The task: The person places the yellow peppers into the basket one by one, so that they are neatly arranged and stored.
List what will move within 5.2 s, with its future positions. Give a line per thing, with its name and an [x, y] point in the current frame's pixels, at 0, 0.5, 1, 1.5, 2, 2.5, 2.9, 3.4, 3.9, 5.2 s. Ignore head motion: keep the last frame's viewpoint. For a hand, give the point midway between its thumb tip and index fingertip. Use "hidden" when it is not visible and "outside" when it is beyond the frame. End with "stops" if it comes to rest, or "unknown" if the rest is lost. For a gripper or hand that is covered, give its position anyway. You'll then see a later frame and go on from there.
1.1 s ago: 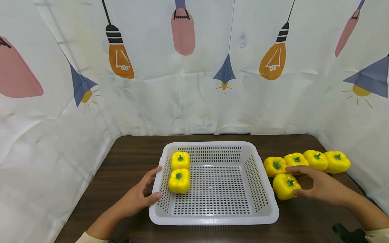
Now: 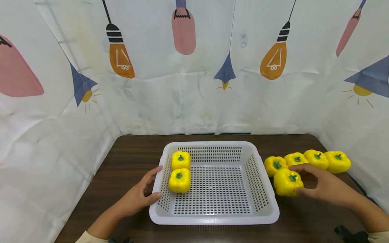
yellow bell pepper: [288, 183] [290, 172] [276, 166] [260, 170] [246, 175] [235, 180] [226, 185] [215, 189] [205, 191] [183, 199]
right hand: [290, 182] [291, 172] [278, 166] [262, 170] [246, 176] [234, 181] [225, 185] [213, 189] [201, 192] [178, 200]

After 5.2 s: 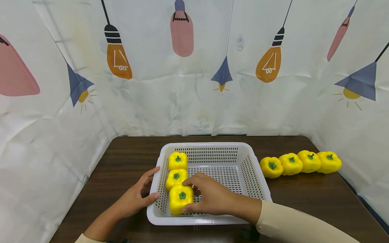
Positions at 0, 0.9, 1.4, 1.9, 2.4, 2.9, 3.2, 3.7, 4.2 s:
yellow bell pepper: [181, 200] [174, 202] stops
right hand: [176, 200] [169, 204] [170, 206] [170, 205] [185, 196] [211, 186] [229, 177] [261, 160] [281, 155]

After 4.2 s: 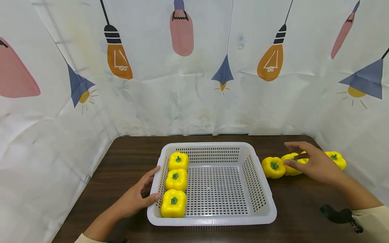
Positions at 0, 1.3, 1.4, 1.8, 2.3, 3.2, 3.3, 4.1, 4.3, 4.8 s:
yellow bell pepper: [336, 160] [336, 160] [336, 160] [336, 160] [332, 162] [333, 163] [334, 163] [340, 151] [337, 149] [329, 145]
right hand: [283, 155] [323, 151] [326, 151] [330, 154] [331, 158] [332, 159] [333, 159] [343, 147] [340, 145] [331, 140]

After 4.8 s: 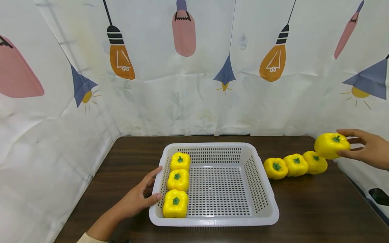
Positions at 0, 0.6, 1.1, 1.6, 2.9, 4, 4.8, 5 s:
yellow bell pepper: [332, 146] [315, 144] [301, 144] [292, 144] [261, 144] [238, 148] [226, 150] [223, 151]
right hand: [335, 141] [317, 140] [304, 141] [294, 141] [262, 142] [236, 145] [224, 147] [221, 149]

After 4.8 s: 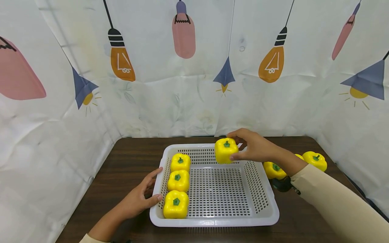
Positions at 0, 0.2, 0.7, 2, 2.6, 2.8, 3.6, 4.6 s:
yellow bell pepper: [226, 151] [223, 152] [216, 154] [203, 163] [201, 164] stops
right hand: [223, 148] [220, 149] [213, 152] [198, 162] [195, 163] [194, 164] [198, 159] [237, 147]

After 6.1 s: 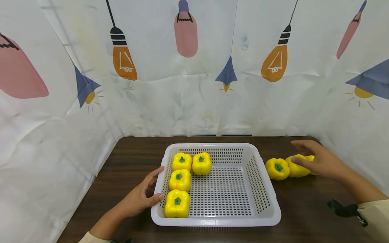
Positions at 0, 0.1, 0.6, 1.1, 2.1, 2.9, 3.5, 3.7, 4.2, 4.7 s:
yellow bell pepper: [312, 162] [312, 162] [312, 162] [312, 162] [317, 163] [318, 163] [321, 156] [320, 153] [317, 147] [307, 147]
right hand: [289, 152] [291, 153] [300, 154] [309, 155] [312, 158] [315, 160] [320, 154] [320, 151] [318, 145] [308, 145]

